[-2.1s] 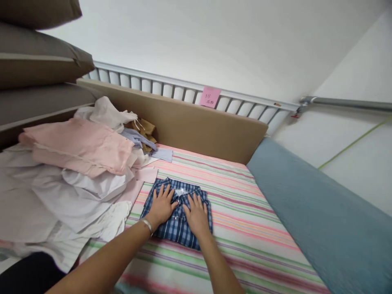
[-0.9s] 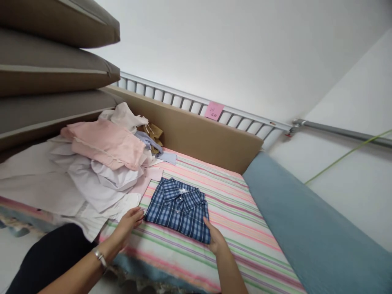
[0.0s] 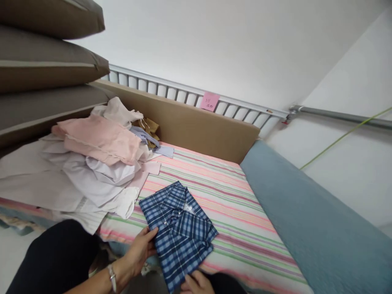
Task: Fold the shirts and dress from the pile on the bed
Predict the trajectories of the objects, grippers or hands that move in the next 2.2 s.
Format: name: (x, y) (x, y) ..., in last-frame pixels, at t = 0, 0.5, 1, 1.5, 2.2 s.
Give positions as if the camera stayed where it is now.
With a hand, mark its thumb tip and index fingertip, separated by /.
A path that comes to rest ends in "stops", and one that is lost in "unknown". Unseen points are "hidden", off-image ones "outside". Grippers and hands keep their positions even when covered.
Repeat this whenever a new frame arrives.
folded blue plaid shirt: (176, 231) (179, 229) (202, 240) (266, 208) (251, 206)
left hand: (160, 227)/(161, 227) (167, 232)/(162, 225) (182, 245)/(174, 223) (243, 203)/(237, 192) (232, 206)/(223, 197)

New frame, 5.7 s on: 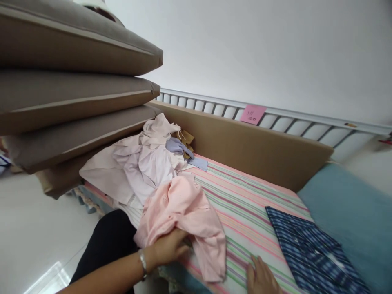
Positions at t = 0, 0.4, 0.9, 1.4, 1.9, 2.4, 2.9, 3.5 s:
pink button-up blouse: (184, 219) (183, 219) (180, 216) (197, 239) (198, 240) (194, 237) (192, 238) (187, 232)
left hand: (189, 249)/(197, 232) (151, 227)/(154, 211) (150, 207)/(151, 209) (168, 144)/(169, 145) (179, 185)/(182, 178) (178, 251)/(178, 239) (177, 269)/(175, 270) (211, 242)/(233, 249)
right hand: (251, 268)/(251, 256) (227, 271)/(232, 255) (225, 253)/(223, 251) (287, 266)/(278, 254) (261, 268)/(252, 260) (254, 280)/(249, 272) (238, 283)/(241, 275) (223, 278)/(217, 250)

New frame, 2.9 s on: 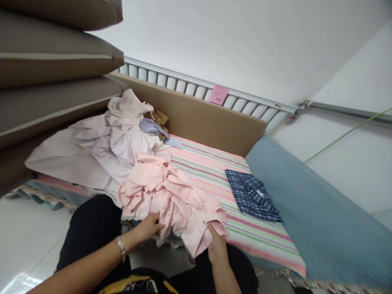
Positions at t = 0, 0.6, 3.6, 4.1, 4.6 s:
pink button-up blouse: (173, 203) (169, 197) (182, 169) (181, 181) (180, 180)
left hand: (163, 227)/(161, 228) (188, 199)/(204, 199) (162, 137)/(165, 126) (134, 204)/(129, 198) (80, 140)/(82, 142)
right hand: (207, 221)/(208, 217) (198, 218)/(193, 203) (207, 141)/(208, 135) (213, 213)/(212, 214) (204, 212)/(206, 214)

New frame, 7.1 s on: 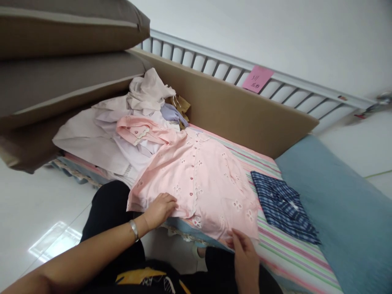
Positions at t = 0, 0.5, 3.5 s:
pink button-up blouse: (197, 181) (195, 180) (199, 189)
left hand: (175, 208)/(179, 209) (174, 186)/(174, 191) (133, 185)/(132, 187)
right hand: (232, 234)/(232, 231) (201, 225)/(209, 212) (283, 231)/(285, 231)

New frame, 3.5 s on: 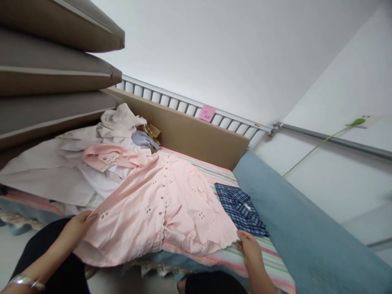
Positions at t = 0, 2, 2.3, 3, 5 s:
right hand: (236, 229)/(240, 230) (220, 245)/(223, 249) (221, 247)/(221, 244) (184, 228)/(185, 225) unknown

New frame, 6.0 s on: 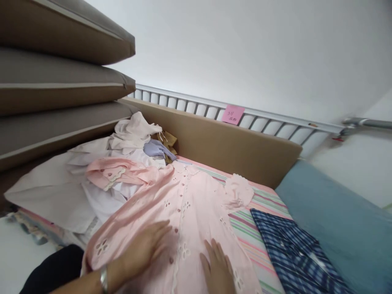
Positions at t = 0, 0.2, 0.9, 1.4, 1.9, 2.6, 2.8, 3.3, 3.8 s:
pink button-up blouse: (181, 229) (181, 229) (180, 214) (180, 212) (181, 212) (181, 218) stops
left hand: (164, 241)/(171, 224) (159, 181)/(162, 178) (165, 174)/(162, 172) (166, 160)/(164, 161) (160, 157)/(161, 158) unknown
right hand: (202, 254)/(205, 241) (204, 233)/(205, 224) (201, 218)/(204, 210) (202, 217)/(204, 210) (202, 217)/(205, 210) (202, 217)/(205, 210) (203, 216)/(205, 209) (215, 219)/(222, 215) (203, 202)/(207, 198)

